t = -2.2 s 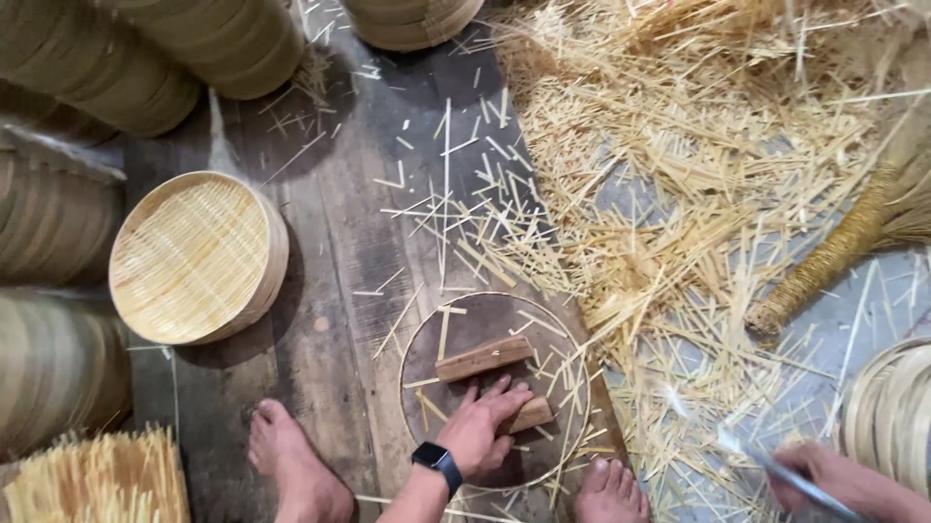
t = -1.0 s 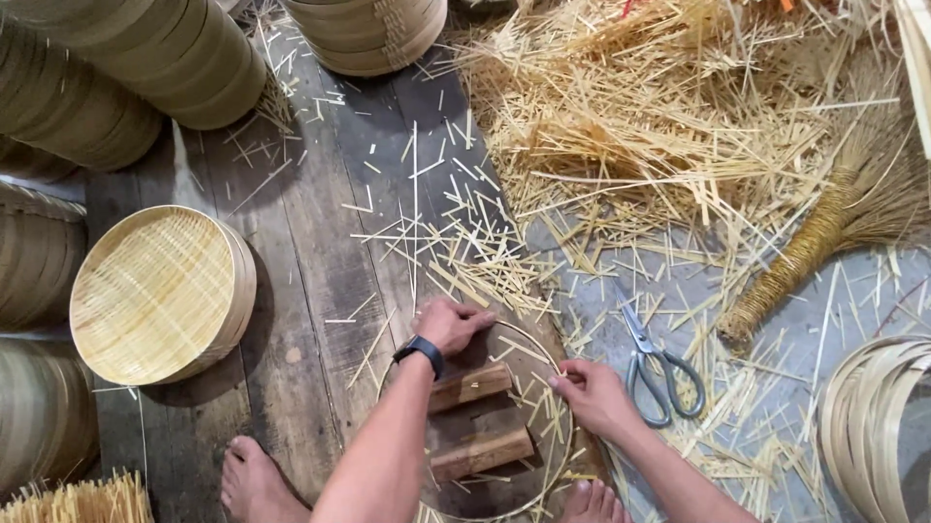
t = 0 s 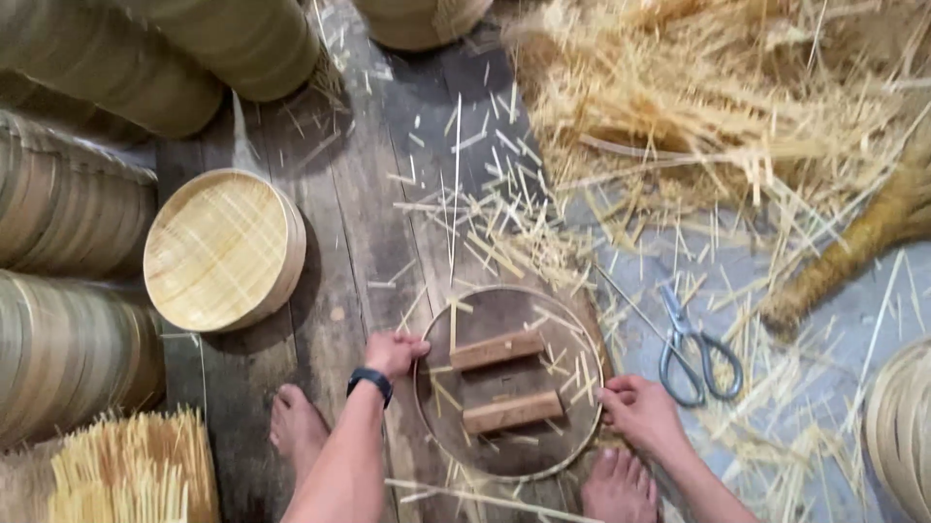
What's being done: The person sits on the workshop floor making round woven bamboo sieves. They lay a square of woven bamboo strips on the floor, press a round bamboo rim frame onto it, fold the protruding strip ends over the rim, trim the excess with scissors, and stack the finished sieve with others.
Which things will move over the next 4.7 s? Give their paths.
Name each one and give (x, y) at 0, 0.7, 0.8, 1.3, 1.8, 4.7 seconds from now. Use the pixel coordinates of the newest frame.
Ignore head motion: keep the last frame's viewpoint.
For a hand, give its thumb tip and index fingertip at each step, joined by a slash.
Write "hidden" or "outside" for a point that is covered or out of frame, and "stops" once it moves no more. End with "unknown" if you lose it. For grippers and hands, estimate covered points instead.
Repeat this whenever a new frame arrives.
round wooden mold with two handles: (508, 382) (510, 359) (509, 358) (504, 358) (512, 352) (528, 336)
round woven bamboo sieve: (508, 382) (510, 360) (508, 360) (503, 361) (477, 346) (207, 232)
left hand: (427, 352)/(419, 349) (454, 420)/(448, 420) (490, 439)/(479, 439) (477, 429)/(469, 433) (464, 423)/(444, 387) (293, 390)/(291, 386)
right hand: (600, 396)/(610, 388) (603, 377)/(601, 378) (596, 381)/(597, 380) (557, 387)/(576, 338) (510, 367)/(516, 349) (568, 418)/(570, 449)

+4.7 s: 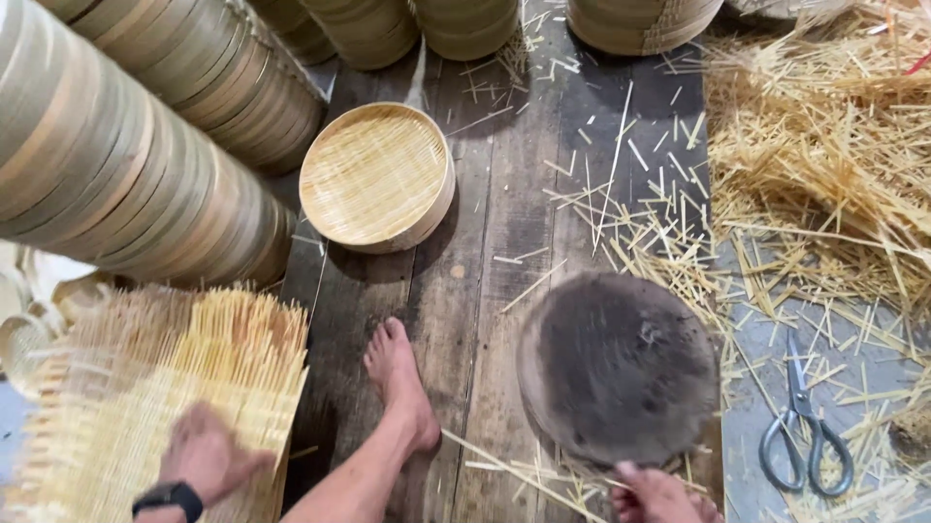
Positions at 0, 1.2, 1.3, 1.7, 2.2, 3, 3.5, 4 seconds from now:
square woven bamboo mat: (167, 414) (631, 365) (636, 366) (634, 362) (633, 358) (633, 351) (636, 350) (627, 348)
left hand: (399, 341)/(390, 335) (625, 493)/(646, 446) (606, 441)/(583, 376) (564, 393)/(519, 344) (571, 392)/(525, 347) (618, 460)/(631, 391) (621, 462)/(632, 388) (612, 442)/(624, 383)
right hand: (637, 465)/(626, 495) (732, 394)/(724, 389) (733, 393)/(726, 380) (737, 391)/(732, 382) (702, 411)/(735, 383) (711, 522)/(721, 499) (695, 504)/(705, 490) outside

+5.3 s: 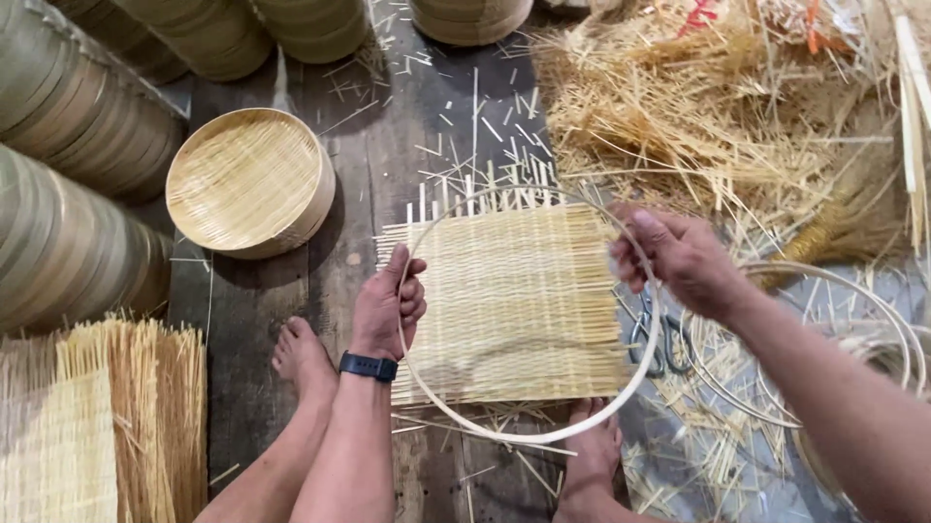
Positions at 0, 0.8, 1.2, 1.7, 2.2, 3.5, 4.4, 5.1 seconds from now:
thin bamboo rim hoop: (527, 314) (489, 289) (498, 310) (495, 308) (497, 307) (511, 311) (495, 305) (505, 310)
left hand: (393, 247)/(418, 267) (386, 288)/(394, 287) (411, 315)/(407, 297) (410, 311)/(401, 308) (411, 312)/(403, 306) (474, 233)/(475, 229) (484, 222)/(486, 224) (488, 218)/(476, 235)
right hand: (644, 222)/(632, 188) (578, 282)/(582, 265) (579, 293)/(587, 290) (574, 297)/(583, 291) (577, 298)/(586, 293) (466, 392)/(471, 334) (507, 226)/(508, 212) (545, 236)/(543, 257)

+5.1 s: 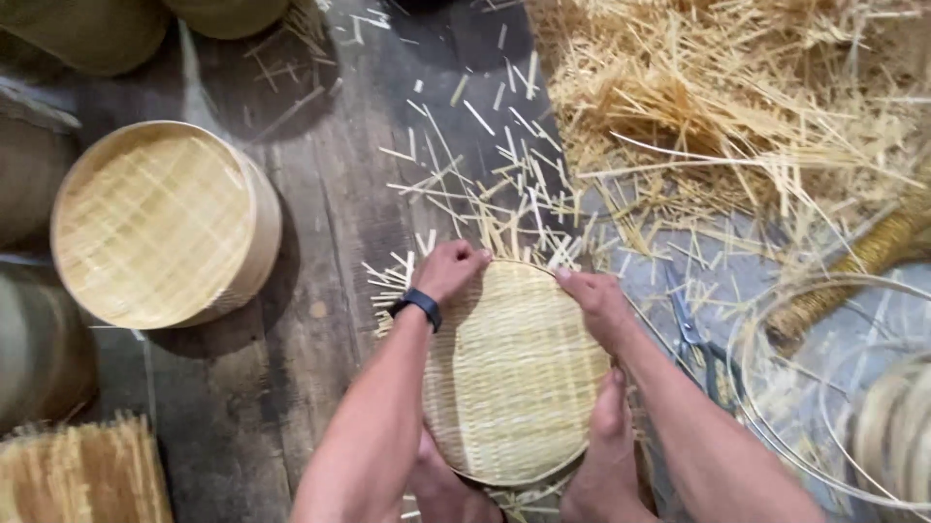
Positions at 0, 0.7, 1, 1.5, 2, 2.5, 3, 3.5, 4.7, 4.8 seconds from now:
metal scissors: (694, 346) (694, 346) (694, 346) (694, 346) (694, 346) (694, 346) (683, 363) (626, 363) (620, 337) (620, 338)
round wooden mold with two handles: hidden hidden hidden hidden (503, 362) (501, 413) (498, 402) (516, 399) (521, 406) (525, 402)
square woven bamboo mat: (516, 370) (516, 378) (521, 374) (513, 417) (507, 372) (504, 420) (504, 408) (519, 405) stops
thin bamboo rim hoop: (516, 372) (515, 378) (521, 372) (508, 397) (503, 362) (501, 413) (498, 402) (516, 399) (521, 406) (525, 402)
left hand: (488, 256)/(473, 275) (434, 293)/(432, 296) (439, 305)/(438, 310) (477, 375)/(418, 359) (482, 456)/(477, 433) (535, 458)/(490, 341) (482, 447)/(540, 365) (569, 410)/(509, 341) (544, 461)/(544, 362) (538, 474)/(559, 375)
right hand: (560, 278)/(558, 299) (475, 449)/(473, 379) (471, 495)/(456, 446) (749, 379)/(736, 383) (683, 396)/(674, 380) (654, 383)/(660, 369) (690, 414)/(713, 384) (634, 381)/(655, 353) (634, 361)/(659, 341) (624, 357)/(651, 325)

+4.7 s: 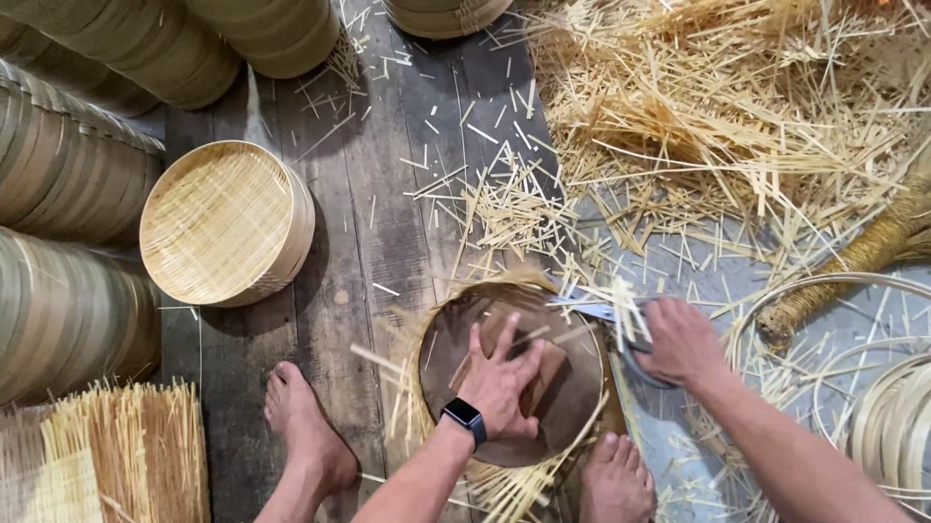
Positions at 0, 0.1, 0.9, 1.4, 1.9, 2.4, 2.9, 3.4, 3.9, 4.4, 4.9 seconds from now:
metal scissors: (614, 317) (610, 316) (605, 324) (590, 317) (598, 322) (608, 316) (607, 316) (593, 305) (593, 313) (587, 314) (599, 313)
left hand: (531, 424)/(534, 334) (525, 436)/(547, 346) (543, 368)/(516, 331) (552, 383)/(532, 350) (573, 387)/(551, 348) (551, 397)/(491, 328) (537, 426)/(527, 339) (517, 412)/(535, 345) (506, 417)/(536, 361) (501, 423)/(536, 375) (488, 450)/(528, 407)
right hand: (626, 340)/(652, 322) (615, 334)/(640, 304) (614, 336)/(635, 313) (617, 341)/(618, 322) (627, 334)/(642, 329) (635, 337)/(652, 331) (616, 337)/(637, 315) (603, 327)/(627, 295) (620, 330)/(633, 317) (609, 326)/(618, 306) (629, 328)/(631, 318)

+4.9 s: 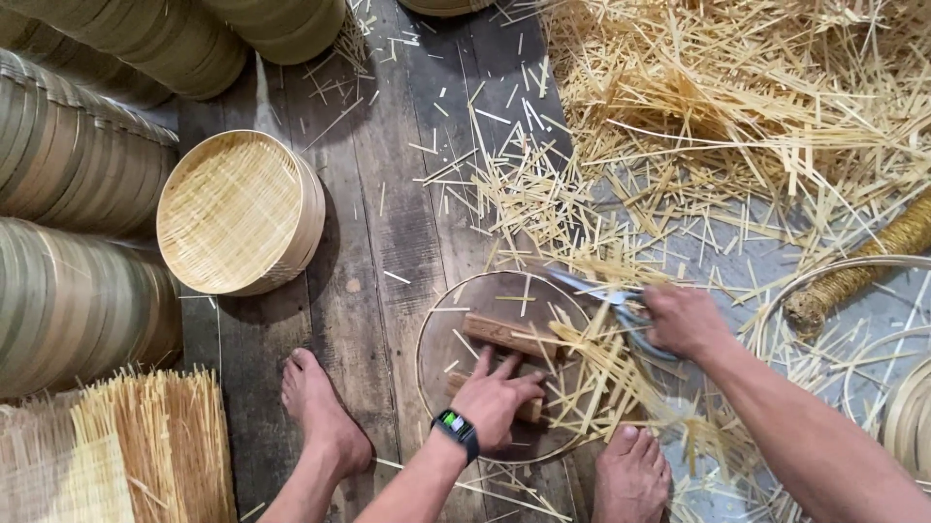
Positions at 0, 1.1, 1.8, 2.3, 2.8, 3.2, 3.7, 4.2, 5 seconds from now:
metal scissors: (617, 299) (797, 441) (719, 254) (658, 314) stops
round wooden mold with two handles: (508, 365) (506, 355) (520, 364) (520, 364) (520, 364) (515, 369) (520, 363) (524, 337) (541, 312)
square woven bamboo mat: (508, 365) (505, 357) (509, 366) (513, 373) (523, 373) (515, 371) (521, 360) (523, 334) (517, 287)
thin bamboo rim hoop: (508, 365) (505, 357) (509, 366) (513, 373) (523, 373) (515, 371) (521, 360) (523, 334) (520, 289)
left hand: (502, 435)/(543, 394) (556, 317)/(544, 307) (507, 256)/(497, 249) (537, 280)/(528, 279) (466, 281)/(461, 298) (435, 332)/(431, 328) (443, 395)/(442, 400) (518, 422)/(516, 425) (491, 342)/(470, 316)
right hand: (648, 314)/(650, 304) (814, 477)/(837, 476) (707, 272)/(733, 287) (606, 370)/(615, 372) (670, 345)/(657, 337) (608, 382)/(619, 380) (612, 373)/(615, 374) (615, 346)/(620, 346) (518, 334)/(530, 306)

